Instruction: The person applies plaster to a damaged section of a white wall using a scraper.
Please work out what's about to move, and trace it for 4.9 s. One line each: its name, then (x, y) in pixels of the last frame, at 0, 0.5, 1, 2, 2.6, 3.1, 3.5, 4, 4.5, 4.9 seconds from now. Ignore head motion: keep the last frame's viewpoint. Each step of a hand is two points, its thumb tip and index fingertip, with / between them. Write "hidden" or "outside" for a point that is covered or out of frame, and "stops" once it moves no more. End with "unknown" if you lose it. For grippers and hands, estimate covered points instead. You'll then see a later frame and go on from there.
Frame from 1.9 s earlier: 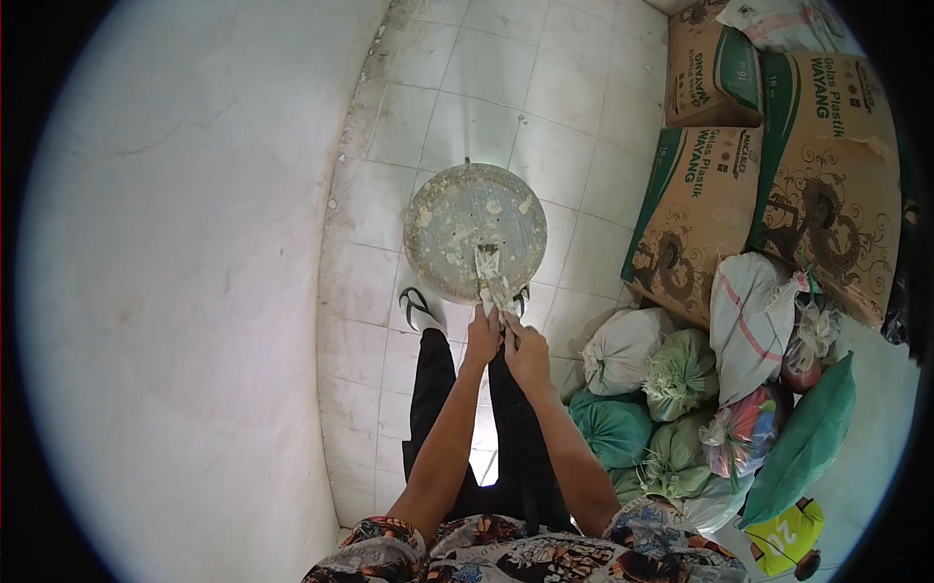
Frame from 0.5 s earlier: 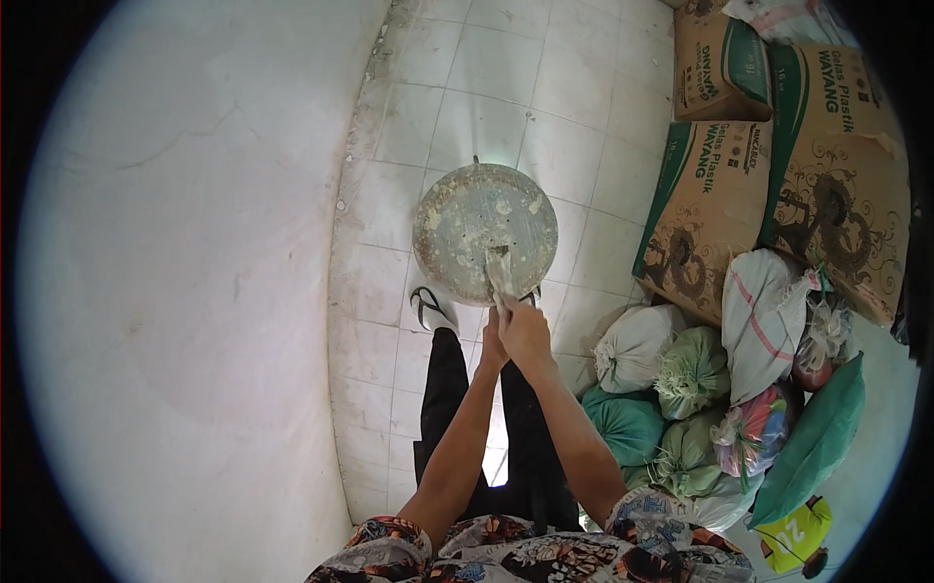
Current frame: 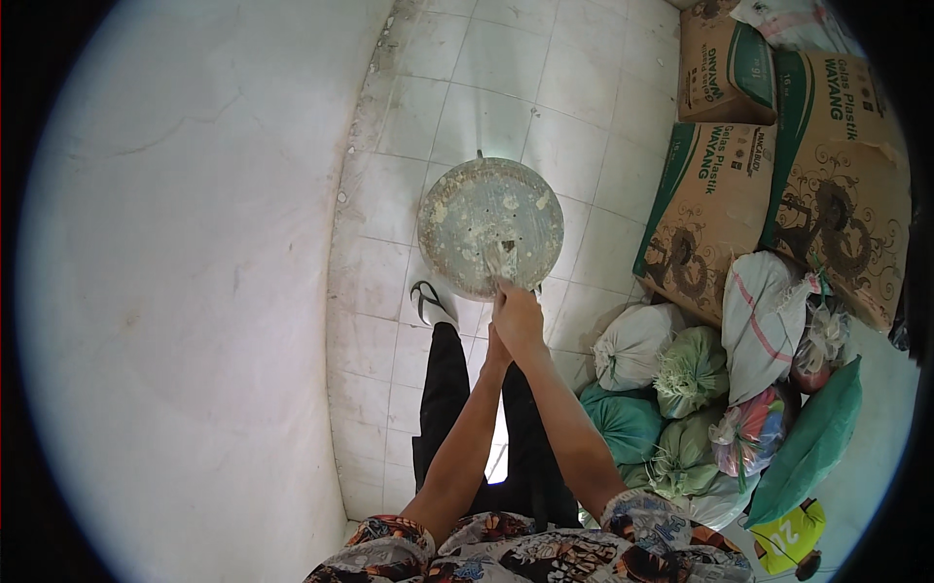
wide scraper with white handle: (505, 265) (497, 278) (500, 284) (487, 286) (487, 286) (498, 267) (473, 284) (454, 278) (475, 279) (503, 244)
narrow scraper with dark green handle: (493, 274) (498, 300) (530, 303) (512, 310) (506, 302) (489, 270) (503, 295) (520, 280) (489, 276) (512, 226)
left hand: (525, 317)/(511, 306) (518, 319)/(502, 304) (513, 310)/(506, 313) (503, 311)/(504, 324) (500, 313)/(498, 323) (511, 313)/(510, 324) (476, 319)/(478, 308) (465, 306)/(450, 294) (493, 320)/(474, 300) (424, 289)/(413, 281)
right hand: (498, 293)/(500, 278) (502, 304)/(503, 295) (535, 329)/(540, 304) (521, 329)/(527, 328) (510, 315)/(513, 327) (491, 282)/(500, 294) (490, 322)/(500, 318) (526, 301)/(536, 291) (476, 300)/(486, 290) (501, 251)/(508, 241)

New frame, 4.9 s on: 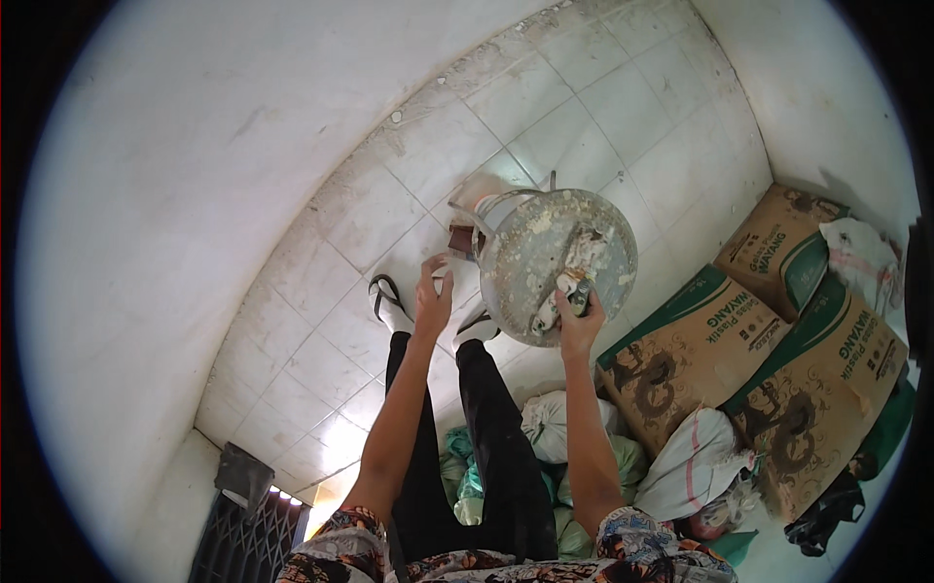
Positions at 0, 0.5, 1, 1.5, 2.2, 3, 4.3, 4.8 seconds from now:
wide scraper with white handle: (563, 287) (574, 311) (608, 334) (607, 340) (605, 342) (599, 344) (611, 352) (614, 360)
narrow scraper with dark green handle: (584, 277) (593, 308) (632, 323) (630, 329) (630, 331) (630, 330) (631, 346) (632, 357)
orange plaster tub: (493, 207) (493, 207) (493, 207) (493, 207) (496, 210) (442, 158) (554, 304) (564, 302)
round white lid: hidden (500, 215) (500, 215) (500, 215) (502, 218) (454, 156) (582, 319) (612, 334)
left hand: (449, 273)/(443, 257) (473, 219)/(473, 217) (473, 210)/(467, 208) (477, 207)/(472, 209) (479, 197)/(476, 191) (413, 159)/(414, 147) (525, 295)/(533, 266) (591, 358)/(636, 297)
right hand: (559, 292)/(568, 286) (563, 321)/(575, 314) (597, 340)/(613, 331) (595, 347)/(611, 339) (595, 347)/(615, 342) (599, 341)/(618, 338) (606, 358)/(612, 352) (607, 366)/(613, 361)

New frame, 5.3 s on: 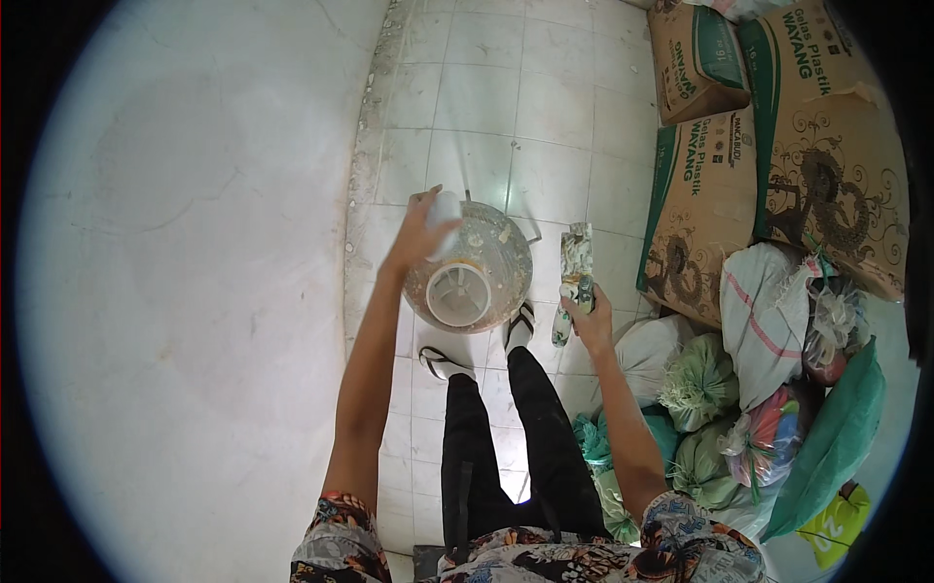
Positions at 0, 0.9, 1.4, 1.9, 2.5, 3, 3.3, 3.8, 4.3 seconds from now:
wide scraper with white handle: (569, 289) (523, 334) (434, 361) (432, 320) stops
narrow scraper with dark green handle: (584, 273) (537, 309) (506, 298) (482, 274) (470, 285) (474, 287) (474, 291) (482, 285) (487, 282)
round white lid: (444, 223) (428, 240) stops
left hand: (465, 226)/(439, 183) (509, 352)/(490, 321) (467, 386)/(463, 384) (470, 337)/(462, 319) (477, 336)/(467, 316) stops
right hand: (565, 300)/(572, 289) (520, 343)/(523, 331) (523, 321)/(528, 310) (506, 265)/(506, 267) (491, 272)/(498, 276) (491, 269)/(494, 269) (494, 271)/(499, 271) (501, 270)/(499, 263) (509, 277)/(498, 263)

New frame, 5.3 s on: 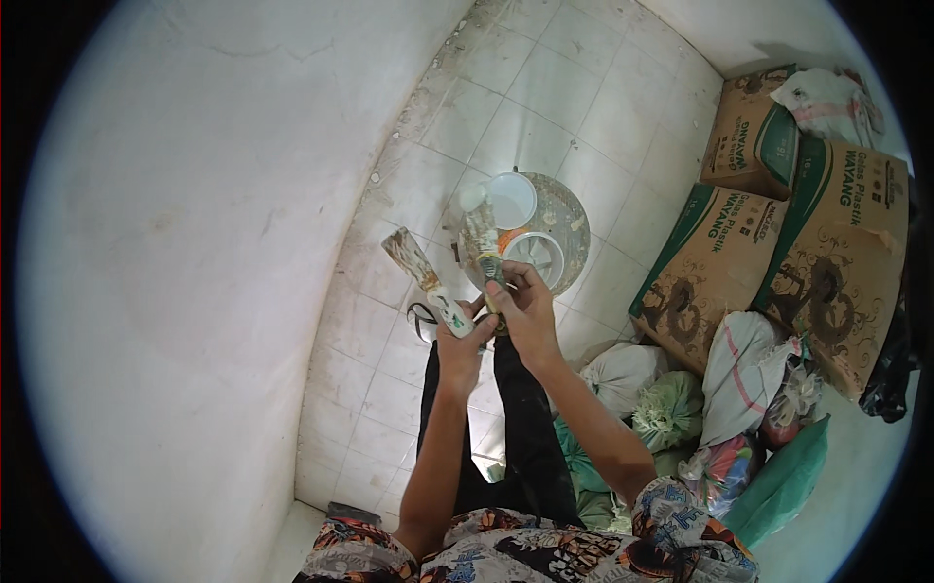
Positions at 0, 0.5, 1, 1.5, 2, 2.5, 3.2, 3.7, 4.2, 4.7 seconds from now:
wide scraper with white handle: (430, 284) (357, 321) (360, 322) (362, 328) (368, 334) (349, 447) (342, 576) outside outside outside
narrow scraper with dark green handle: (489, 259) (405, 290) (409, 295) (413, 303) (420, 309) (394, 410) outside outside outside outside
round white lid: (511, 200) (510, 201) (545, 251) (529, 263) (528, 259) (525, 268) stops
left hand: (494, 317)/(471, 316) (417, 339)/(398, 341) (419, 344)/(400, 346) (420, 353)/(401, 356) (429, 358)/(408, 361) (425, 452)/(407, 459) (385, 581)/(374, 576) outside outside outside
right hand: (493, 283)/(498, 265) (524, 199)/(522, 166) (558, 278)/(558, 262) (524, 298)/(528, 283) (523, 294)/(525, 248) (480, 384)/(452, 355) outside outside outside outside

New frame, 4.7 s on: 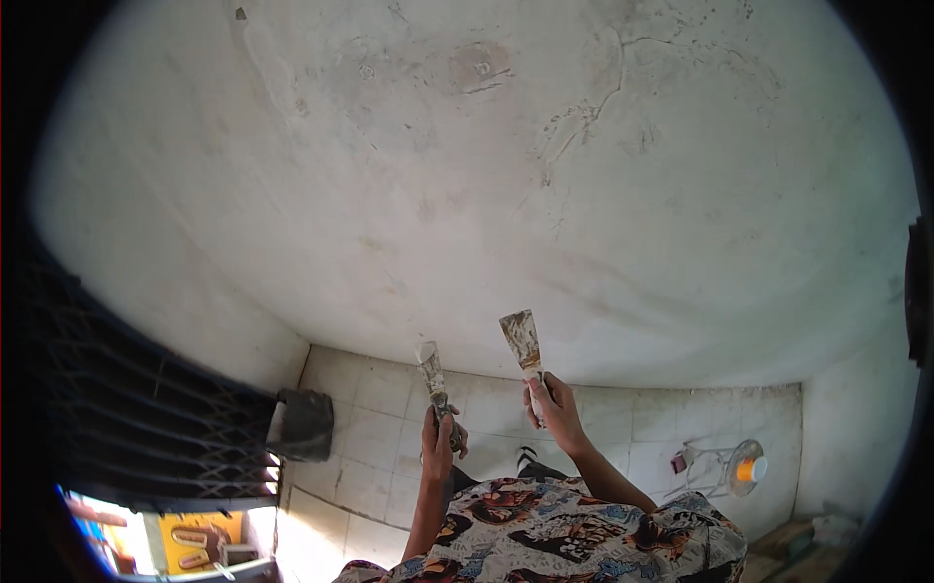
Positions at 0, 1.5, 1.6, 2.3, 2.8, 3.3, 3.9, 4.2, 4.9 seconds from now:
wide scraper with white handle: (528, 364) (319, 287) (314, 284) (314, 344) (305, 346) (295, 344) (293, 344) (284, 347) (264, 255)
narrow scraper with dark green handle: (436, 391) (278, 317) (275, 314) (283, 334) (275, 331) (278, 333) (276, 335) (275, 331) (257, 323)
left hand: (446, 414)/(454, 415) (274, 337)/(282, 334) (271, 334)/(279, 331) (272, 352)/(285, 347) (265, 349)/(278, 342) (266, 354)/(278, 343) (267, 356)/(276, 341) (266, 352)/(276, 342) (250, 341)/(261, 338)
right hand: (535, 380)/(523, 386) (321, 297)/(321, 309) (315, 293)/(314, 303) (310, 357)/(309, 362) (298, 362)/(299, 366) (285, 363)/(297, 365) (286, 363)/(294, 367) (280, 362)/(280, 364) (266, 284)/(264, 273)

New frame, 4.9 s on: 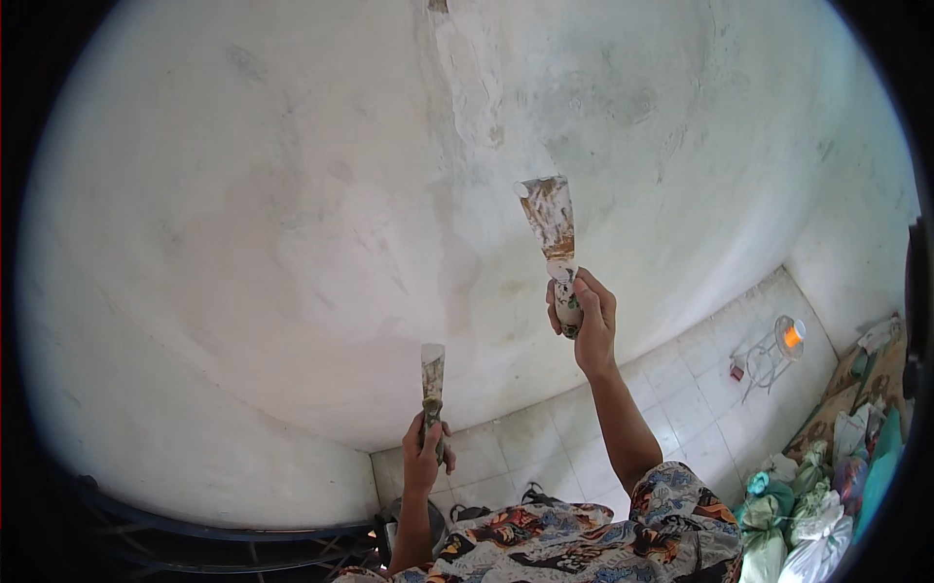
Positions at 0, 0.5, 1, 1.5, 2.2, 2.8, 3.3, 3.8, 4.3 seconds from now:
wide scraper with white handle: (559, 254) (526, 52) (557, 22) outside (536, 42) (608, 45) (591, 44) (550, 78) (539, 350)
right hand: (582, 280)/(551, 279) (552, 90)/(549, 57) (579, 60)/(579, 26) (602, 46)/(602, 8) (569, 105)/(565, 59) (646, 84)/(639, 40) (627, 75)/(617, 43) (588, 134)/(596, 94) (549, 387)/(547, 367)

